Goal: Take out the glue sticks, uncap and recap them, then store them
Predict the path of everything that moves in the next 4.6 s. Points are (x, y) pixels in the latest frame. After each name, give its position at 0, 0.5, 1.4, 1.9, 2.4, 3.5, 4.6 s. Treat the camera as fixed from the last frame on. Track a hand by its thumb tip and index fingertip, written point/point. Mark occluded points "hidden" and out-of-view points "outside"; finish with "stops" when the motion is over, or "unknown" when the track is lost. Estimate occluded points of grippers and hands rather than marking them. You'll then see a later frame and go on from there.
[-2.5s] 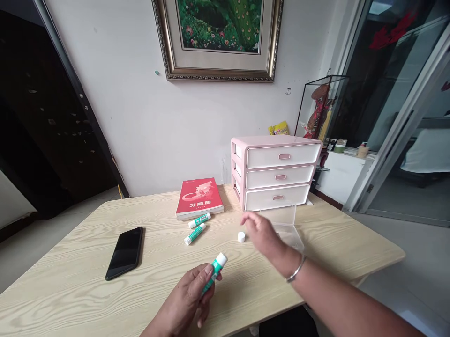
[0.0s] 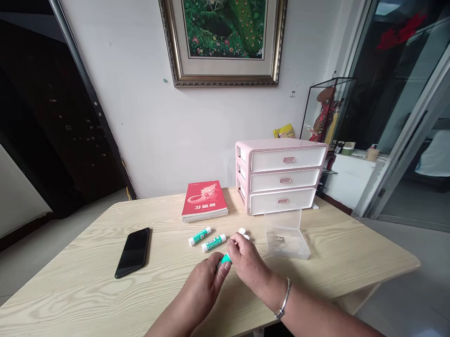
green and white glue stick: (225, 260) (190, 244) (194, 250) stops
green and white glue stick: (200, 236) (200, 236) (200, 236) (200, 236) (200, 236) (200, 236) (208, 223)
white glue stick cap: (226, 216) (239, 228) hidden hidden hidden (239, 231) (222, 211)
left hand: (230, 263)/(228, 271) (197, 244)/(195, 243) (182, 214)/(196, 246) (172, 199)/(186, 232) (174, 199)/(184, 229) (198, 220)/(195, 224) (213, 223)/(216, 218)
right hand: (228, 240)/(229, 250) (240, 229)/(239, 229) (243, 203)/(238, 231) (242, 187)/(238, 217) (238, 190)/(235, 219) (233, 204)/(234, 209) (226, 212)/(224, 205)

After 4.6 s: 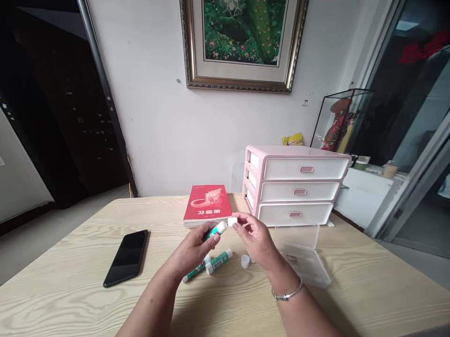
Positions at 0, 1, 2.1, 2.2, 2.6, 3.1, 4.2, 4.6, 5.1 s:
green and white glue stick: (195, 270) (195, 270) (195, 270) (195, 270) (195, 270) (195, 270) (203, 243) (219, 244) (222, 253)
green and white glue stick: (214, 233) (221, 239) (208, 240) (203, 241) (197, 241) (199, 232) stops
white glue stick cap: (232, 222) (230, 236) (213, 226) (207, 227) (199, 228) (204, 229) (209, 227) stops
left hand: (220, 235)/(222, 228) (225, 243)/(229, 236) (210, 223)/(217, 240) (205, 219)/(210, 243) (200, 220)/(202, 242) (197, 235)/(199, 233) (207, 249)/(204, 250) (223, 244)/(228, 245) (225, 251)/(230, 259)
right hand: (235, 222)/(232, 214) (231, 227)/(229, 234) (235, 228)/(225, 230) (234, 232)/(225, 236) (252, 230)/(243, 234) (252, 239)/(246, 237) (236, 238)/(232, 229) (240, 233)/(234, 221) (235, 244)/(227, 233)

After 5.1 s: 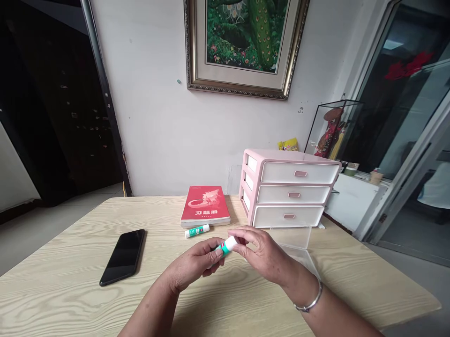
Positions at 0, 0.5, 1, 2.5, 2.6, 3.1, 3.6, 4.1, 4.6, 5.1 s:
green and white glue stick: (216, 259) (216, 259) (216, 259) (216, 259) (216, 259) (219, 255) (221, 247) (229, 253) (228, 264) (228, 266)
green and white glue stick: (223, 250) (220, 248) (224, 246) (204, 235) (205, 236) (201, 236) stops
white glue stick cap: (248, 257) (248, 257) (248, 257) (248, 257) (248, 257) (248, 255) (246, 237) (240, 243) (238, 256) (239, 257)
white glue stick cap: (231, 242) (230, 240) hidden (210, 233) stops
left hand: (224, 249)/(228, 257) (225, 248)/(228, 256) (228, 251)/(230, 245) (200, 241)/(203, 231) (201, 240)/(205, 230) (223, 260)/(219, 252) (226, 245)/(229, 239) (231, 252)/(235, 260) (232, 260)/(236, 269) (235, 259)/(235, 271)
right hand: (233, 243)/(226, 233) (231, 239)/(226, 234) (228, 233)/(231, 248) (260, 253)/(253, 261) (260, 253)/(253, 263) (251, 257)/(245, 249) (245, 236)/(242, 229) (244, 245)/(235, 232) (242, 257)/(235, 249) (239, 254)/(234, 255)

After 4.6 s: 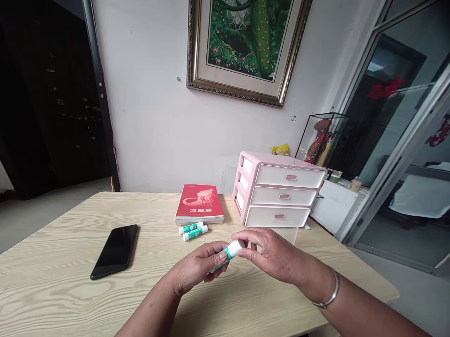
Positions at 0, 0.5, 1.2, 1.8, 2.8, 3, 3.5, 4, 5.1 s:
green and white glue stick: (225, 256) (225, 257) (209, 244) (204, 236) (198, 237) (198, 237) (198, 237) (200, 242) hidden
white glue stick cap: (236, 247) (236, 249) (215, 233) (209, 228) (208, 234) (208, 234) (208, 234) (209, 238) hidden
left hand: (229, 253)/(231, 262) (231, 252)/(230, 264) (214, 229)/(213, 250) (210, 230)/(207, 244) (192, 253)/(192, 257) (199, 269)/(198, 272) (196, 260)/(197, 262) (198, 251)/(189, 227) unknown
right hand: (238, 249)/(231, 243) (235, 248)/(230, 249) (239, 231)/(234, 239) (241, 257)/(235, 266) (230, 288)/(226, 292) (229, 292)/(225, 295) (232, 287)/(228, 294) (233, 290)/(227, 295) (234, 284)/(228, 286)

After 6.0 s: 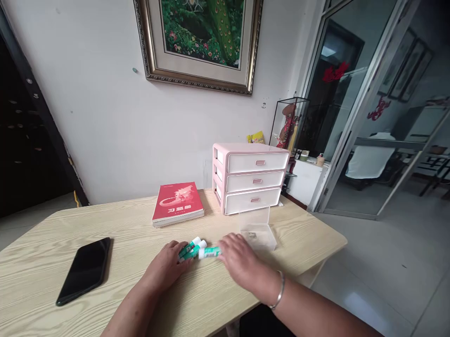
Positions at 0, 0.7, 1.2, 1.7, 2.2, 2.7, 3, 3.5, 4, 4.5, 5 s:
green and white glue stick: (212, 252) (258, 240) stops
green and white glue stick: (194, 251) (195, 253) (193, 261) (239, 231) (254, 231) (253, 236) stops
green and white glue stick: (189, 247) (190, 248) (189, 258) (237, 228) (253, 228) stops
white glue stick cap: (202, 253) (263, 232) (263, 232) hidden hidden hidden hidden hidden hidden hidden hidden
left hand: (190, 258)/(190, 247) (188, 267)/(189, 242) (192, 264)/(191, 249) (190, 258)/(189, 249) (190, 260)/(190, 253) (190, 260)/(190, 254) (190, 259)/(190, 253) (216, 249)/(212, 231) (242, 246)/(246, 230) (243, 243)/(247, 235) (248, 245)/(247, 236)
right hand: (220, 254)/(221, 251) (225, 243)/(221, 234) (202, 265)/(196, 258) (241, 236)/(236, 230) (258, 237)/(254, 231) (257, 237)/(250, 229) (257, 232)/(256, 237) (266, 217)/(261, 215) (271, 247)/(263, 233) (270, 245)/(262, 237) (270, 246)/(263, 237)

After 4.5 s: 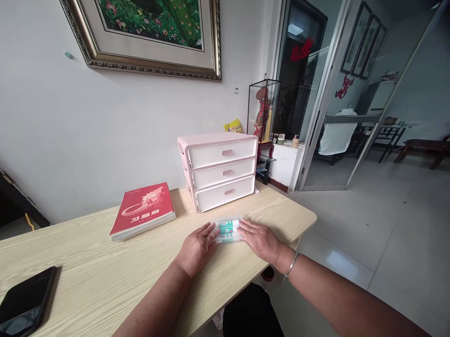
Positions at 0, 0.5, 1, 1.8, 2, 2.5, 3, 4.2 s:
green and white glue stick: (228, 237) (228, 237) (228, 237) (214, 249) (204, 256) (206, 234) hidden hidden
green and white glue stick: (228, 230) (228, 230) (228, 230) (210, 241) (201, 249) (202, 230) hidden hidden
green and white glue stick: (227, 225) (227, 225) (227, 225) (208, 235) (199, 242) (200, 224) hidden hidden
clear plastic hinged case: (229, 230) (229, 230) (230, 230) (214, 242) (204, 248) (204, 227) (229, 188) hidden
white drawer with pink handle: (229, 192) (229, 192) (229, 192) (229, 192) (228, 193) (233, 197) (244, 216) (229, 193)
left hand: (216, 240)/(220, 231) (219, 242)/(220, 232) (218, 242)/(220, 231) (205, 258)/(209, 229) (195, 266)/(200, 234) (200, 245)/(200, 217) (227, 199)/(219, 182) (179, 232)/(179, 233)
right hand: (242, 237)/(234, 231) (241, 238)/(235, 231) (242, 237)/(235, 231) (233, 200)/(231, 204) (227, 189)/(226, 196) (231, 195)/(231, 200) (244, 210)/(240, 216) (224, 188)/(225, 194)

